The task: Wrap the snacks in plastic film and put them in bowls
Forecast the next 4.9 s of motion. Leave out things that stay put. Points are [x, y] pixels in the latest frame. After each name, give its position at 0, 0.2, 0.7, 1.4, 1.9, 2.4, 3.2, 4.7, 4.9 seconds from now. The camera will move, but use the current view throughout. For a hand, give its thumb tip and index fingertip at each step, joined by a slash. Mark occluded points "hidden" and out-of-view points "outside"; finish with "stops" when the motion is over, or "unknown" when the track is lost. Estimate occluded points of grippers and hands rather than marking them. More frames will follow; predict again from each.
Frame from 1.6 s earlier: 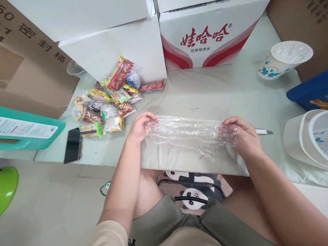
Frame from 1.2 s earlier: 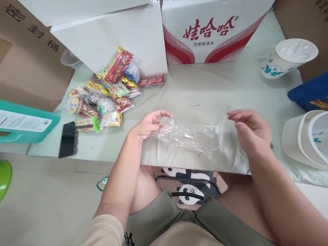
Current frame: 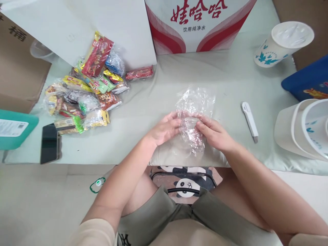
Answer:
clear plastic film: [194, 120] [190, 126] [185, 142] [192, 140] [192, 134] [185, 125] [177, 118] [188, 127] [186, 124]
white paper cup with blue leaf print: hidden hidden hidden outside outside outside [196, 78] stops
leaf-print paper cup stuffed with film: [283, 44] [283, 44] [283, 44] [283, 44] [283, 44] [283, 44] hidden [238, 12] [238, 12]
left hand: [186, 122]/[185, 118] [189, 127]/[182, 123] [180, 115]/[182, 128] [191, 138]/[186, 131] [190, 136]/[185, 130] [185, 128]/[175, 117] [175, 121]/[170, 111] [186, 126]/[178, 115] [187, 124]/[183, 123]
right hand: [192, 122]/[185, 123] [192, 125]/[186, 115] [203, 136]/[195, 139] [241, 132]/[247, 124] outside outside/[324, 99] unknown

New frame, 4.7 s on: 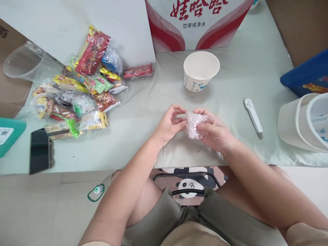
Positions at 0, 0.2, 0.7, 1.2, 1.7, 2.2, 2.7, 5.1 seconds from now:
clear plastic bowl: [25, 63] [25, 63] [25, 63] [25, 63] [20, 69] outside [168, 125] [192, 103]
blue cookie packets: [112, 61] [112, 61] [112, 61] [112, 61] hidden hidden hidden [143, 114]
red and yellow wrapped snack bundle: [93, 51] [93, 51] [93, 51] [93, 51] [93, 51] [93, 51] [93, 51] [260, 119]
left hand: [194, 124]/[183, 113] [194, 122]/[189, 121] [175, 115]/[176, 116] [115, 100]/[121, 102] [40, 114]/[50, 99] [18, 124]/[28, 109] [151, 116]/[151, 100] [137, 97]/[154, 98]
right hand: [194, 124]/[194, 114] [190, 124]/[197, 114] [199, 70]/[200, 70] [91, 71]/[97, 74] [49, 86]/[49, 87] outside/[31, 101] [193, 135]/[195, 145] [243, 126]/[247, 108]

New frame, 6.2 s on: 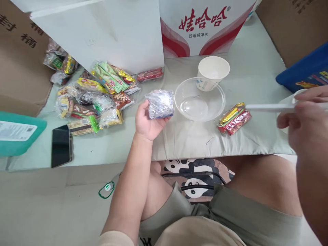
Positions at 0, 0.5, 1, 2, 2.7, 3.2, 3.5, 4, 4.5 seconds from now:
blue cookie packets: [160, 105] [179, 117] [160, 105] [217, 119] [186, 104] [198, 122] [208, 125] [209, 127] [217, 143]
clear plastic film: [160, 103] [179, 115] [160, 104] [218, 118] [212, 111] [209, 154] [224, 155] [211, 165] [206, 149]
white utility knife: [229, 116] [222, 119] [259, 86] [267, 104] stops
left hand: [147, 97]/[159, 94] [173, 114]/[178, 106] [153, 110]/[155, 98] [213, 122]/[216, 115] [178, 90]/[177, 90] [199, 103]/[197, 109] [225, 143]/[212, 115] [220, 137]/[211, 118] [213, 133]/[222, 132]

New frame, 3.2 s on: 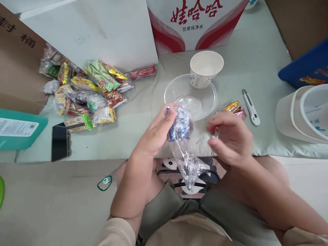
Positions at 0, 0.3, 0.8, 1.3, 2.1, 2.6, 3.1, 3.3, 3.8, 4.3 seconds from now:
blue cookie packets: [178, 124] [188, 127] [188, 129] [193, 147] [184, 123] [172, 104] [170, 84] [175, 85] [182, 95] [191, 90]
clear plastic film: [187, 157] [200, 159] [187, 169] [185, 152] [189, 141] [187, 103] [187, 83] [188, 81] [183, 93] [191, 66]
left hand: [175, 105]/[181, 110] [201, 147]/[195, 117] [197, 140]/[194, 119] [189, 136]/[204, 134] [178, 113]/[188, 115] [184, 109]/[171, 85] [171, 82]/[167, 76] [175, 83]/[169, 77] [182, 84]/[188, 83] [191, 86]/[176, 89]
right hand: [202, 144]/[205, 129] [195, 137]/[198, 139] [206, 133]/[208, 134] [229, 102]/[230, 106] [236, 113]/[235, 125] [220, 99]/[222, 85] [206, 94]/[198, 93] [211, 86]/[205, 82] [181, 102]/[190, 95] unknown

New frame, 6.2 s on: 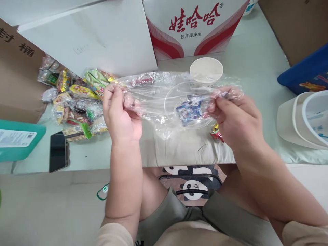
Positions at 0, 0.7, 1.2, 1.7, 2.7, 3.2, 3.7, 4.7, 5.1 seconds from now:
clear plastic film: [172, 101] [186, 112] [201, 179] [192, 156] [183, 89] [191, 96] [186, 118] [172, 128] [171, 129]
left hand: [120, 84]/[120, 94] [119, 80]/[127, 93] [187, 116]/[178, 118] [173, 117]/[166, 116] [133, 85]/[133, 93] [150, 104]/[148, 100] [138, 99]/[140, 107] [158, 123]/[154, 93] [152, 127]/[145, 92]
right hand: [209, 96]/[208, 101] [231, 95]/[227, 85] [193, 140]/[185, 119] [204, 104]/[195, 118] [216, 95]/[215, 98] [217, 95]/[219, 91] [224, 101]/[227, 101] [231, 100]/[234, 84] [186, 138]/[193, 137]

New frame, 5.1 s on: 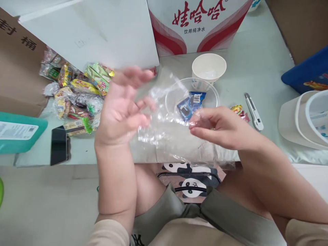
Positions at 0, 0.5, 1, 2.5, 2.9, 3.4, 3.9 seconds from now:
clear plastic film: [172, 123] [195, 112] [184, 134] [193, 102] [195, 113] [190, 109] [196, 116]
left hand: [152, 119]/[146, 83] [179, 107]/[182, 104] [171, 104]/[171, 108] [179, 108]/[176, 105] [166, 98]/[171, 106] [179, 106]/[169, 88] [192, 118]/[197, 114]
right hand: [186, 133]/[193, 132] [206, 100]/[201, 106] [221, 97]/[211, 85] [199, 99]/[195, 102] [220, 98]/[206, 106] [192, 119]/[198, 118] [195, 120]/[198, 106]

